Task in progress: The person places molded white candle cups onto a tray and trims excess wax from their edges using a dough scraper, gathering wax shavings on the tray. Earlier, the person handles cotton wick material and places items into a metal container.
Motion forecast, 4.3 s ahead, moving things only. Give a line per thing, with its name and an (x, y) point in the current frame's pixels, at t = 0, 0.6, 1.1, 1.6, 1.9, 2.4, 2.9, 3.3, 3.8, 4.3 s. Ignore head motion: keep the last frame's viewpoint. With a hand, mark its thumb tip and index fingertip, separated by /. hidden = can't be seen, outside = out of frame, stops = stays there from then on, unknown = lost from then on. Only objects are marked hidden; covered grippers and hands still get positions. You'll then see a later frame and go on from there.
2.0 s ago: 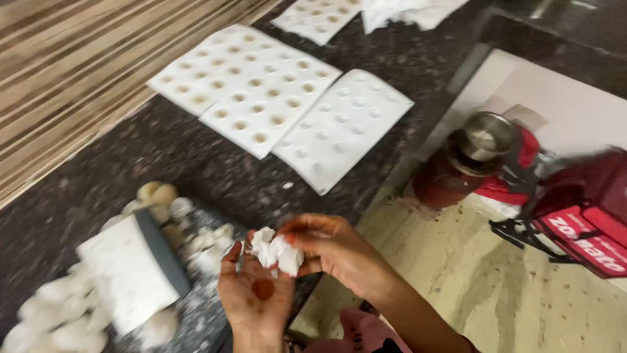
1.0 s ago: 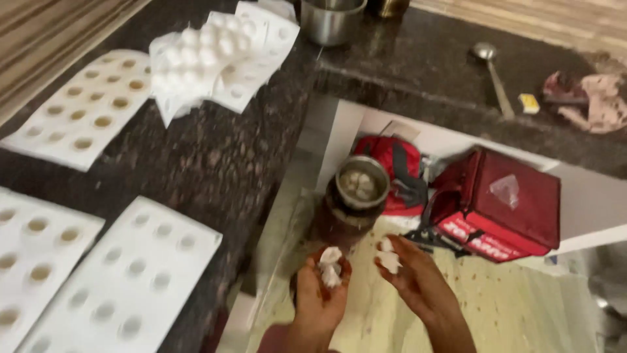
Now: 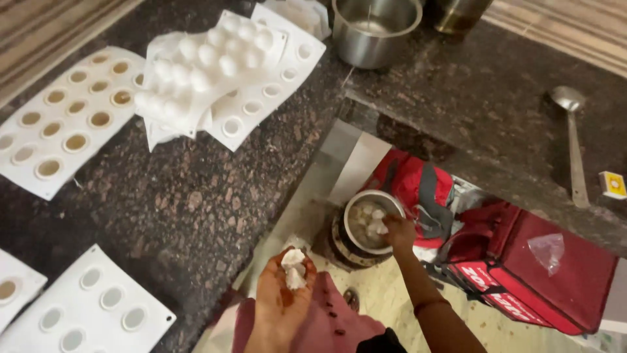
bunch of white wax pieces: (294, 269) (330, 285) (359, 272) (372, 231) (363, 218) (372, 214) (364, 219) (361, 218) (359, 226) (354, 223)
left hand: (281, 259)/(292, 253) (316, 272)/(328, 265) (351, 257)/(358, 253) (363, 218)/(364, 216) (368, 214)/(366, 211) (371, 200)/(371, 204) (358, 210)/(361, 210) (367, 215)/(367, 212) (365, 229)/(358, 221) (347, 221)/(347, 212)
right hand: (385, 220)/(385, 218) (384, 228)/(374, 219) (372, 270)/(367, 252) (386, 229)/(383, 214) (378, 226)/(378, 213) (381, 211)/(378, 202) (375, 219)/(370, 215) (374, 222)/(373, 216) (373, 232)/(367, 231) (363, 225)/(358, 222)

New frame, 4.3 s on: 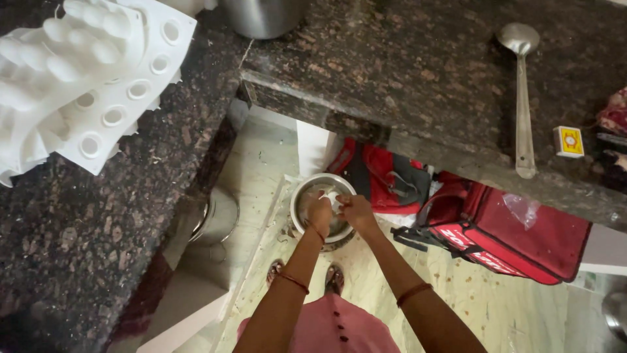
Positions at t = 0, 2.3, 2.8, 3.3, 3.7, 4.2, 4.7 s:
steel ladle: (522, 98) (581, 241) (543, 98) (443, 277) (350, 270) (340, 272) (342, 250)
right hand: (341, 203)/(336, 200) (522, 210)/(528, 203) (512, 122)/(530, 117) (466, 265)/(449, 247) (376, 263)/(368, 252) (377, 265)/(367, 254) (369, 252)/(363, 244)

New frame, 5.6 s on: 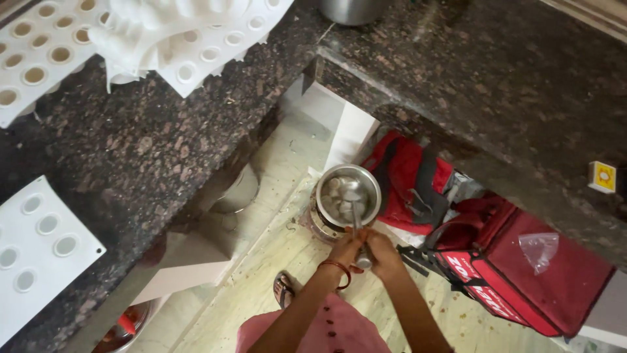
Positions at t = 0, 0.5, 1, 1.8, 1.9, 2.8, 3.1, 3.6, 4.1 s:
steel ladle: (355, 216) (336, 212) (335, 204) (337, 202) (333, 207) (338, 206) (334, 201) (337, 204) (334, 210)
left hand: (362, 231)/(364, 237) (332, 236)/(330, 230) (320, 234)/(321, 229) (324, 226)/(324, 222) (323, 223)/(323, 222) (327, 230)/(326, 229) (321, 227)/(319, 220) (319, 237)/(321, 226) (305, 255)/(313, 233)
right hand: (362, 231)/(351, 229) (367, 252)/(360, 247) (396, 277)/(392, 268) (392, 279)/(389, 270) (392, 282)/(390, 272) (397, 288)/(395, 278) (397, 289)/(396, 278) (396, 288)/(394, 277) (387, 287)/(387, 274)

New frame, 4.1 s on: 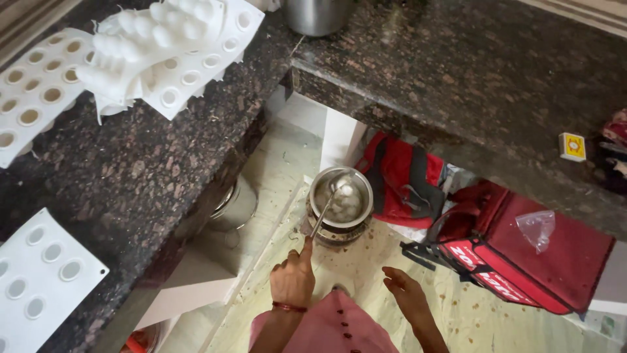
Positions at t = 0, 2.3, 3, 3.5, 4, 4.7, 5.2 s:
left hand: (301, 260)/(306, 238) outside outside unknown
right hand: (387, 282)/(385, 269) (256, 243)/(255, 233) outside outside outside outside outside

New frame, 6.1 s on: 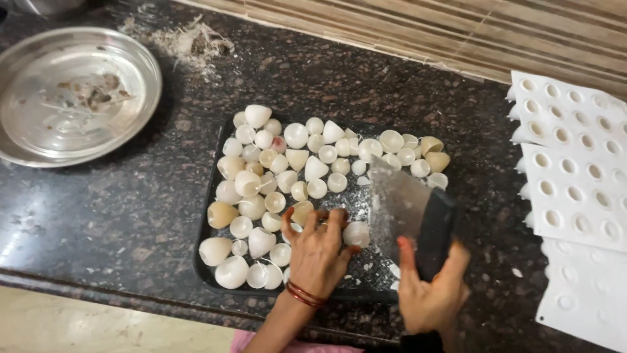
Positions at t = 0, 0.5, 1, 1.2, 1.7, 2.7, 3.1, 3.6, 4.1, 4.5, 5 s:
dough scraper with dark handle: (411, 214) (367, 234) (357, 222) (439, 199) (386, 196) (376, 192) (468, 186) (455, 182) (391, 195) (376, 200) (364, 204)
left hand: (356, 245)/(344, 210) (352, 249)/(343, 214) (348, 243)/(336, 229) (360, 247)/(339, 219) (364, 253)/(343, 224) (363, 249)/(341, 220) (359, 249)/(340, 221) (359, 248)/(339, 223) stops
right hand: (405, 239)/(445, 227) (379, 253)/(389, 243) (374, 245)/(387, 241) (426, 219)/(454, 208) (386, 229)/(425, 184) (386, 225)/(415, 185) (442, 219)/(520, 175) (441, 217)/(507, 176) (401, 225)/(443, 175) (381, 228)/(405, 185) (379, 236)/(397, 193)

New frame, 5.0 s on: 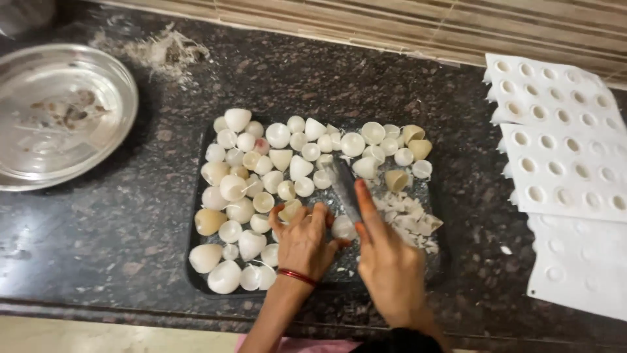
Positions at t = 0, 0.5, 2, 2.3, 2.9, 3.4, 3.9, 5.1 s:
dough scraper with dark handle: (345, 190) (365, 178) (421, 181) (343, 185) (336, 185) (358, 183) (417, 179) (447, 178)
right hand: (362, 221)/(375, 177) (379, 214)/(401, 168) (419, 199)/(467, 143) (361, 224)/(377, 178) (368, 222)/(370, 185) (379, 217)/(403, 169) (407, 201)/(458, 146) (408, 211)/(487, 193)

